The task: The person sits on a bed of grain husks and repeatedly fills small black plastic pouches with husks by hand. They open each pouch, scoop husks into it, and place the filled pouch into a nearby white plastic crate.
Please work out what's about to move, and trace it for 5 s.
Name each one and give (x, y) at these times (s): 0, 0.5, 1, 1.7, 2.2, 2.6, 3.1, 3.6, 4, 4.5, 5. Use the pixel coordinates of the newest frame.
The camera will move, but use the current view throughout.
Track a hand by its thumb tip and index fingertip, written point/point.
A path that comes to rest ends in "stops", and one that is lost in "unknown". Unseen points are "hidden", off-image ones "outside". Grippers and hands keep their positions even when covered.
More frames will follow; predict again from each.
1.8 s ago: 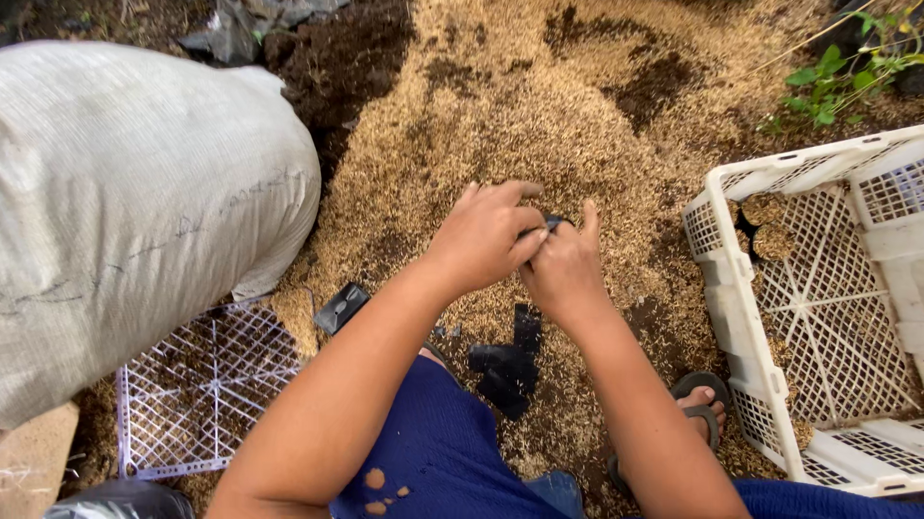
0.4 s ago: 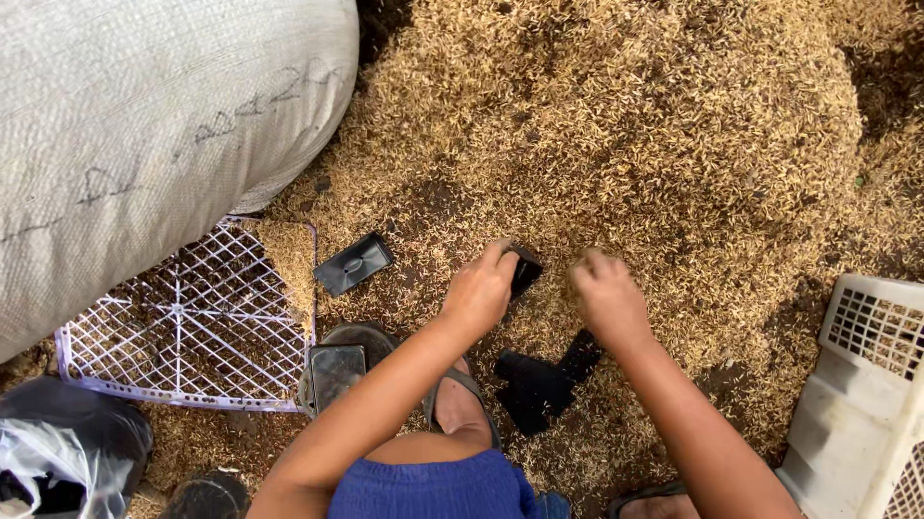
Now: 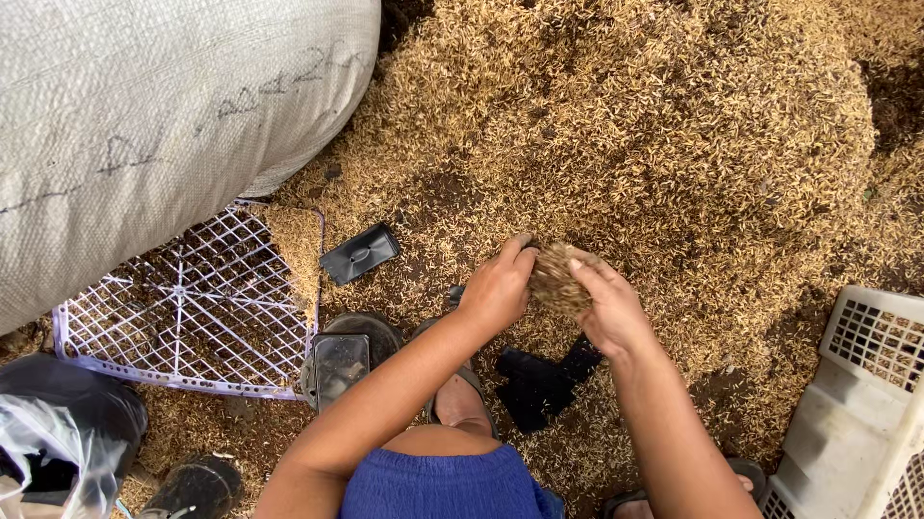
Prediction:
left hand: (520, 280)/(529, 249) (514, 279)/(521, 250) (509, 261)/(525, 248) (515, 270)/(524, 246) (515, 258)/(507, 230) (520, 264)/(503, 249) (519, 257)/(515, 244) (513, 255)/(515, 233) (531, 251)/(525, 244) (525, 240)/(526, 232) (531, 250)/(529, 243)
right hand: (570, 264)/(563, 253) (546, 273)/(544, 253) (621, 291)/(623, 268) (549, 276)/(538, 256) (545, 263)/(552, 246) (612, 307)/(676, 273) (597, 279)/(596, 265) (544, 279)/(540, 262) (545, 275)/(539, 260) (531, 284)/(556, 267) (539, 281)/(540, 268)

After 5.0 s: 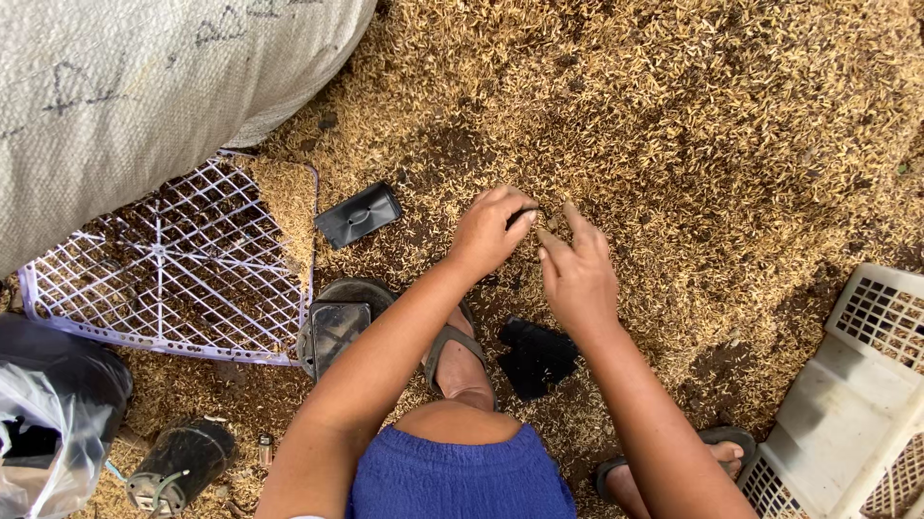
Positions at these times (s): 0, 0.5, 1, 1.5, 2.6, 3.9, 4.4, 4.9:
left hand: (536, 214)/(535, 207) (531, 222)/(532, 208) (500, 245)/(500, 225) (513, 235)/(508, 212) (515, 245)/(514, 215) (512, 208)/(514, 200) (533, 212)/(535, 204) (523, 220)/(520, 206)
right hand: (543, 248)/(545, 233) (589, 252)/(610, 215) (571, 245)/(569, 226) (532, 265)/(536, 246) (522, 257)/(543, 212) (534, 255)/(551, 236) (552, 249)/(553, 232) (540, 245)/(546, 224)

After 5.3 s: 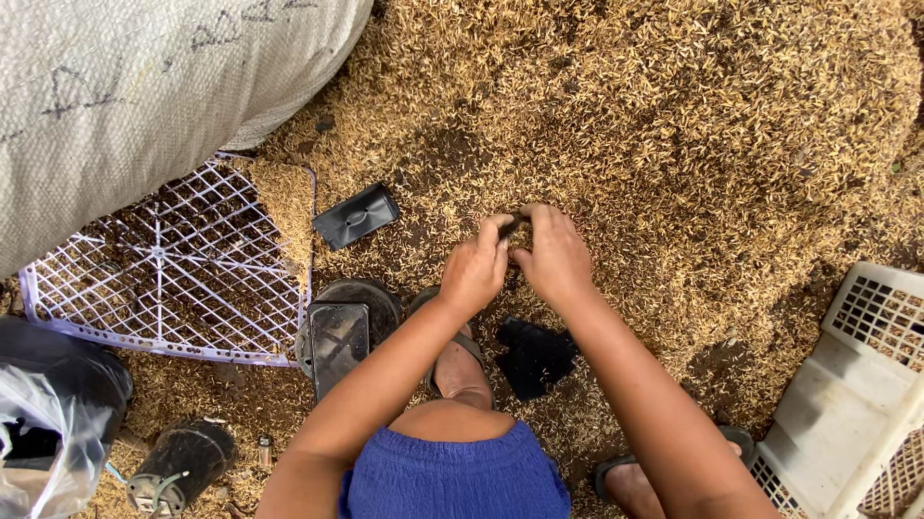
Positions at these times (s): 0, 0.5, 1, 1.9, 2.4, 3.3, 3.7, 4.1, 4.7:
small black plastic pouch: (515, 231) (525, 229) (537, 227) (529, 237) (516, 230) (524, 231) stops
left hand: (507, 239)/(503, 214) (505, 211)/(500, 190) (529, 216)/(537, 205) (534, 223)/(536, 226) (516, 224)/(512, 209) (513, 224)/(507, 215) (507, 237)/(502, 214) (505, 236)/(501, 206) (504, 247)/(501, 211)
right hand: (515, 254)/(530, 211) (524, 248)/(549, 216) (538, 244)/(542, 223) (542, 252)/(541, 235) (701, 273)/(754, 274) (658, 254)/(658, 235) (572, 237)/(564, 211) (521, 266)/(521, 239) (523, 254)/(544, 209)

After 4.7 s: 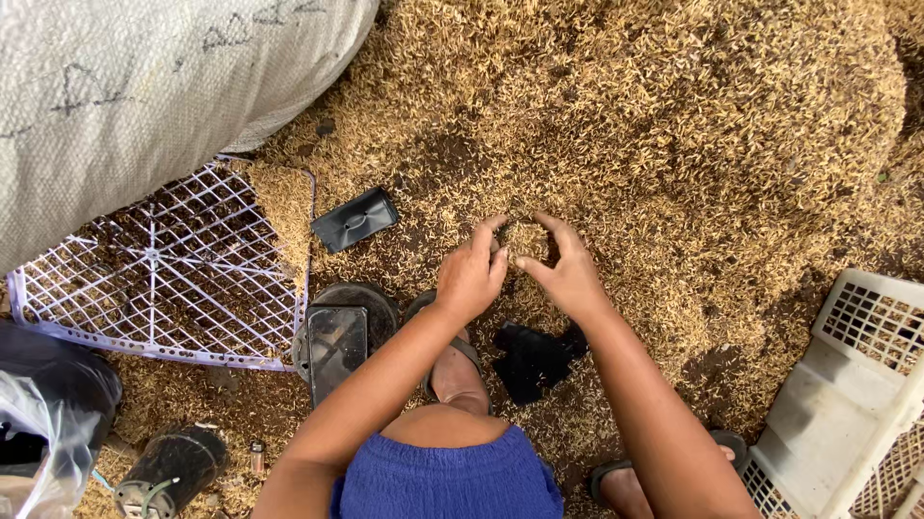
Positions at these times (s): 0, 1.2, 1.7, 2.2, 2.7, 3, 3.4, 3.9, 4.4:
small black plastic pouch: (523, 238) (525, 238) (528, 226) (506, 224) (513, 235) (514, 234) (514, 232) (504, 223) (817, 256)
left hand: (500, 251)/(497, 216) (514, 232)/(518, 216) (513, 222)/(513, 206) (497, 227)/(493, 203) (516, 252)/(500, 213) (496, 247)/(489, 220) (500, 236)/(494, 218) (493, 225)/(493, 204) (448, 114)/(467, 74)
right hand: (520, 259)/(540, 215) (542, 259)/(543, 241) (653, 208)/(654, 207) (612, 335)/(623, 326) (515, 210)/(515, 192) (512, 251)/(526, 219) (508, 243)/(520, 215) (507, 227)/(514, 211) (858, 258)/(856, 254)

